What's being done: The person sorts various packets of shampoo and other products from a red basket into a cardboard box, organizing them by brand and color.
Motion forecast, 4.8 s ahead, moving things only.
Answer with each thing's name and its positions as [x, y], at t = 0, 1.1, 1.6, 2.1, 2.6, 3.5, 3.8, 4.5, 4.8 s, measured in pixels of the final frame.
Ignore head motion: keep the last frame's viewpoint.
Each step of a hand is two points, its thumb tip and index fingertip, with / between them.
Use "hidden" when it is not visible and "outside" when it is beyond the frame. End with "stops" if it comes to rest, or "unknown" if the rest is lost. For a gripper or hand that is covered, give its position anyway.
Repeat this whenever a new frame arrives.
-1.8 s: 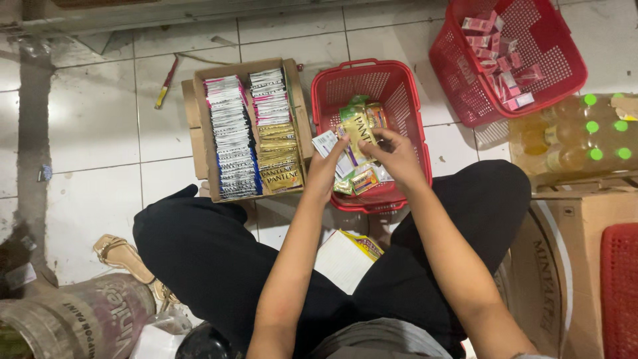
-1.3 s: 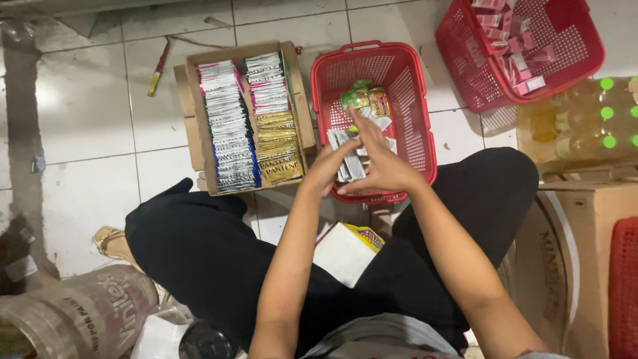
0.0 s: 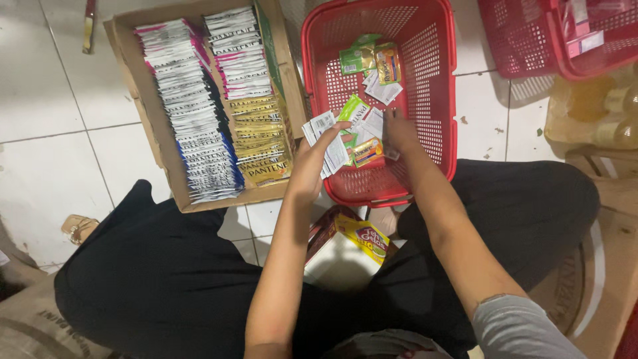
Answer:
stack of gold and white Pantene sachets: [326, 143] [320, 148] [313, 144] [337, 143] [300, 124] [328, 123] [341, 129] [351, 143] [346, 139]
long gold Pantene sachet strip: [374, 128] [361, 121] [354, 111] [378, 143] [368, 122] [392, 120] [398, 120] [411, 117] [384, 134]
left hand: [335, 127]/[342, 118] [326, 132]/[332, 119] [320, 130]/[323, 116] [338, 116]/[350, 112] [332, 123]/[316, 92] [359, 124]/[350, 99] [371, 126]/[362, 98] [341, 110]/[374, 118] [292, 110]/[354, 100]
right hand: [392, 142]/[391, 116] [354, 124]/[361, 118] [353, 114]/[354, 108] [409, 140]/[387, 131] [396, 147]/[397, 132] [428, 121]/[432, 86] [402, 122]/[403, 96] [418, 128]/[424, 97] [413, 144]/[407, 131]

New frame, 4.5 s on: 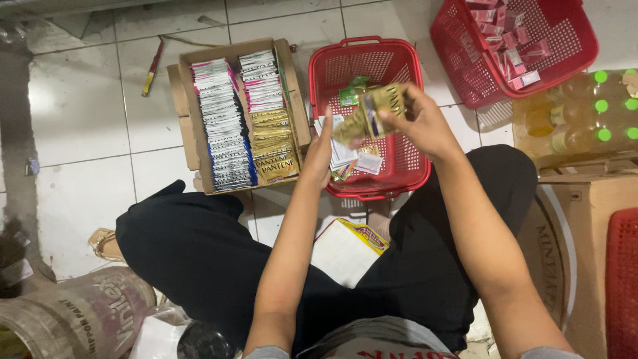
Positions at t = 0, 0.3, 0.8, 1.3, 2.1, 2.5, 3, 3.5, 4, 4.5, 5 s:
stack of gold and white Pantene sachets: [337, 142] [332, 137] [334, 136] [329, 136] [338, 144] [309, 140] [308, 139] [325, 136] [328, 138] [332, 139] [328, 134]
long gold Pantene sachet strip: [375, 112] [356, 122] [339, 134] [373, 113] [344, 144] hidden hidden hidden hidden hidden hidden
gold Pantene sachet strip with pink stripe: [368, 164] [368, 164] [368, 164] [368, 164] [366, 164] [366, 164] [363, 156] [375, 117] [364, 137] [373, 98] [358, 125]
left hand: [328, 114]/[354, 125] [293, 112]/[339, 111] [301, 112]/[337, 109] [327, 114]/[336, 112] [346, 132]/[351, 129] [303, 124]/[310, 116] [313, 127]/[316, 120] [333, 123]/[335, 115] [327, 120]/[340, 113] [324, 121]/[343, 119] [321, 117]/[339, 109]
right hand: [379, 118]/[383, 99] [377, 130]/[371, 117] [366, 149]/[349, 135] [372, 117]/[372, 94] [349, 174]/[353, 100] [365, 151]/[365, 143] [363, 162]/[365, 151] [377, 125]/[378, 112] [354, 151]/[349, 133] [380, 109]/[376, 98] [363, 135]/[359, 105]

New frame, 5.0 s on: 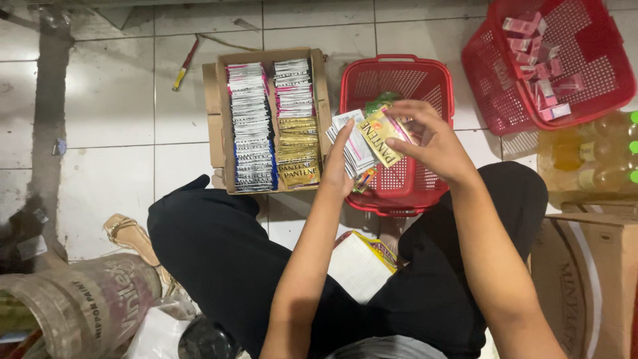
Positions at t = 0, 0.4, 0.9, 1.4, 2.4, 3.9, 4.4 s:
stack of gold and white Pantene sachets: [353, 143] [357, 142] [362, 147] [365, 158] [340, 149] [361, 143] [368, 145]
folded gold and white Pantene sachets: [394, 132] [394, 132] [394, 132] [394, 132] [394, 133] [391, 116] [376, 137]
left hand: [348, 125]/[365, 119] [349, 123]/[365, 118] [357, 126]/[375, 128] [370, 145]/[376, 143] [339, 131]/[344, 125] [363, 129]/[370, 123] [359, 125]/[377, 125]
right hand: [390, 145]/[388, 117] [400, 138]/[399, 115] [386, 173]/[379, 143] [382, 179]/[384, 118] [390, 143]/[395, 134] [405, 131]/[398, 115] [375, 185]/[385, 115]

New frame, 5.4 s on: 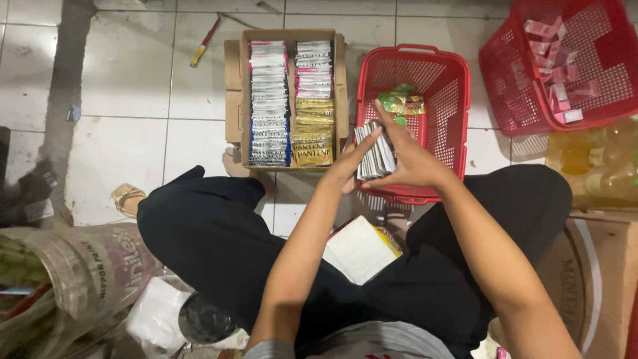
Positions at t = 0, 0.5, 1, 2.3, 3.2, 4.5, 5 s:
stack of gold and white Pantene sachets: [374, 152] [343, 148] [342, 149] [360, 124] [310, 120] [306, 116] [306, 116]
left hand: [376, 133]/[387, 136] [354, 132]/[334, 129] [331, 125]/[335, 128] [309, 141]/[317, 127] [301, 148]/[297, 138] [296, 148]/[290, 121] [300, 143]/[292, 124]
right hand: [368, 191]/[379, 104] [353, 176]/[359, 123] [348, 166]/[353, 134] [358, 129]/[366, 111] [322, 132]/[312, 109] [300, 132]/[306, 111] [309, 131]/[317, 109]

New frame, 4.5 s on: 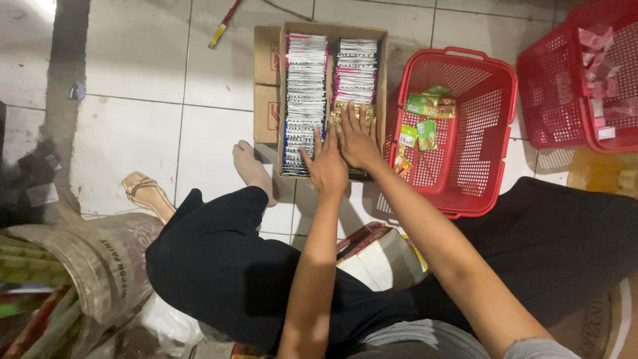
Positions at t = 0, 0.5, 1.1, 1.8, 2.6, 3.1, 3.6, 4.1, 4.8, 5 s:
left hand: [335, 149]/[332, 120] [340, 144]/[333, 122] [344, 131]/[333, 111] [328, 138]/[320, 110] [345, 130]/[334, 104] [317, 146]/[318, 120] [317, 160]/[311, 134] [320, 164]/[305, 134] [319, 160]/[310, 134] [324, 153]/[315, 133]
right hand: [338, 131]/[345, 107] [348, 130]/[358, 107] [372, 150]/[384, 105] [376, 141]/[388, 109] [374, 143]/[386, 110] [341, 160]/[345, 122] [342, 164]/[329, 138] [332, 168]/[333, 159] [339, 169]/[336, 165] [338, 147]/[337, 123]

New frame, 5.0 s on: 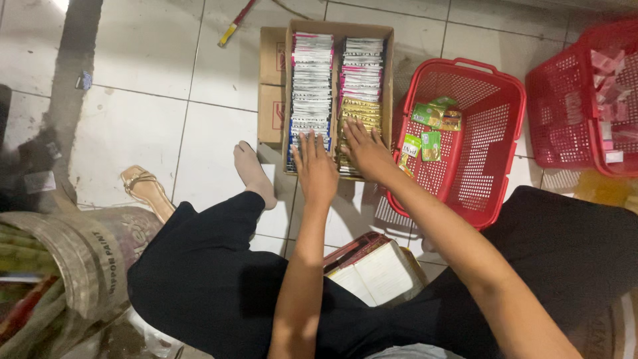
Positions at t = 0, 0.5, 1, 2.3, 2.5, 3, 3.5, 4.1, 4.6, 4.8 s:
left hand: [327, 156]/[319, 135] [350, 158]/[341, 136] [343, 160]/[336, 133] [346, 166]/[330, 133] [348, 166]/[331, 132] [348, 164]/[330, 129] [297, 140]/[287, 113] [292, 148]/[278, 110] [360, 137]/[347, 109] [412, 155]/[416, 128]
right hand: [342, 150]/[342, 126] [349, 129]/[344, 102] [342, 118]/[349, 95] [336, 91]/[342, 78] [334, 85]/[341, 72] [339, 92]/[334, 77] [324, 87]/[341, 63] [332, 101]/[339, 94] [385, 141]/[378, 126] [442, 175]/[436, 166]

